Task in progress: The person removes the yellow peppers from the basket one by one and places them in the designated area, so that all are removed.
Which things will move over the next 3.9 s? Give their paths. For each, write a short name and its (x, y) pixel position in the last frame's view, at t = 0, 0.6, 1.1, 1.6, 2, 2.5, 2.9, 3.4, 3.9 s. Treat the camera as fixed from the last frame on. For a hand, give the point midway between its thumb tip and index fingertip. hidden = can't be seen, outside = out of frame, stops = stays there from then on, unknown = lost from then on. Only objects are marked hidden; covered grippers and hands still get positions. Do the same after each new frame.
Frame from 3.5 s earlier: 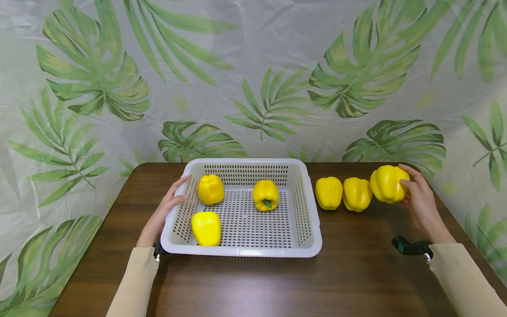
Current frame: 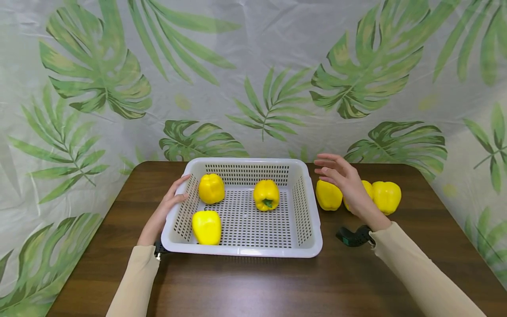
right hand: (322, 162) (287, 168) (271, 177) (266, 185) (265, 188) (262, 190) (264, 192) (258, 196) (260, 186)

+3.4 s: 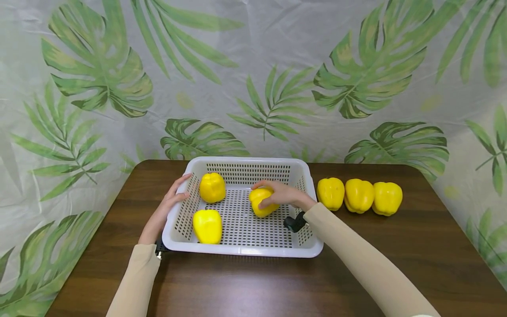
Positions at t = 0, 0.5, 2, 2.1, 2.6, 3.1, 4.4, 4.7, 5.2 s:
yellow bell pepper: (264, 202) (266, 191) (280, 183) (281, 183) (293, 178) (305, 179) (339, 195) (341, 205) (341, 219)
right hand: (259, 195) (262, 186) (283, 172) (284, 172) (297, 167) (310, 166) (345, 183) (346, 194) (347, 208)

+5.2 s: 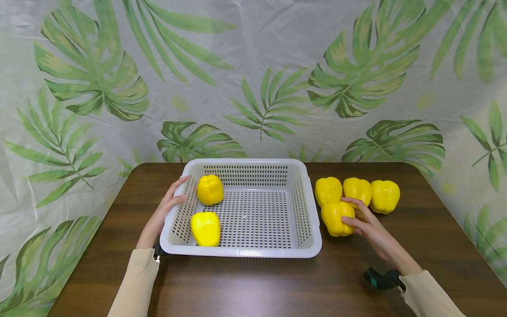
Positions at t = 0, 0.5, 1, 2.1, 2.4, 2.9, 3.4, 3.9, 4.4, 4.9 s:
right hand: (345, 207) (346, 213) (347, 211) (348, 191) (334, 183) (301, 182) (273, 183) (249, 188) (230, 199) (215, 212)

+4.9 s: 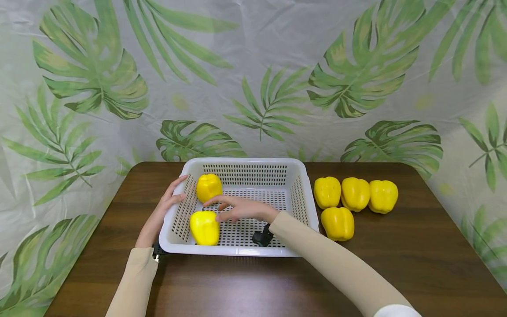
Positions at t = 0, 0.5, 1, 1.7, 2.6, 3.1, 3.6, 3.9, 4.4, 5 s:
yellow bell pepper: (204, 228) (204, 227) (204, 226) (222, 209) (241, 194) (258, 190) (273, 190) (281, 190) (295, 192) (313, 192)
right hand: (214, 211) (206, 218) (206, 218) (224, 200) (246, 182) (262, 178) (278, 178) (286, 179) (301, 181) (320, 182)

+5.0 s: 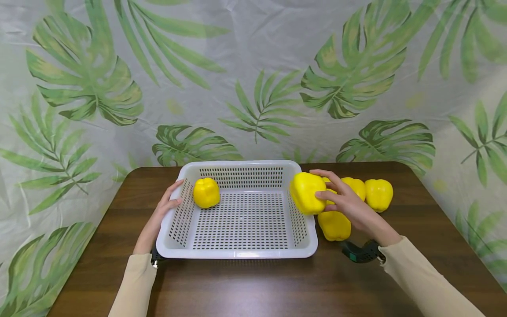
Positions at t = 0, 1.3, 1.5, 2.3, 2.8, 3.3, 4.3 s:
yellow bell pepper: (308, 193) (354, 201) (360, 204) (368, 218) (366, 226) stops
right hand: (315, 182) (362, 189) (368, 192) (376, 207) (373, 215) (371, 215) (366, 194)

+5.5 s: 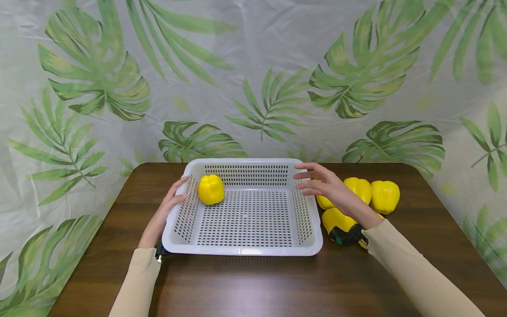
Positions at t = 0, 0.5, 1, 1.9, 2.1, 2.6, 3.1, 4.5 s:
yellow bell pepper: (212, 189) (212, 189) (212, 189) (212, 189) (212, 189) (211, 190) (210, 194) (230, 191)
right hand: (302, 175) (271, 175) (241, 182) (222, 182) (220, 179) (218, 178) (215, 183) (235, 183)

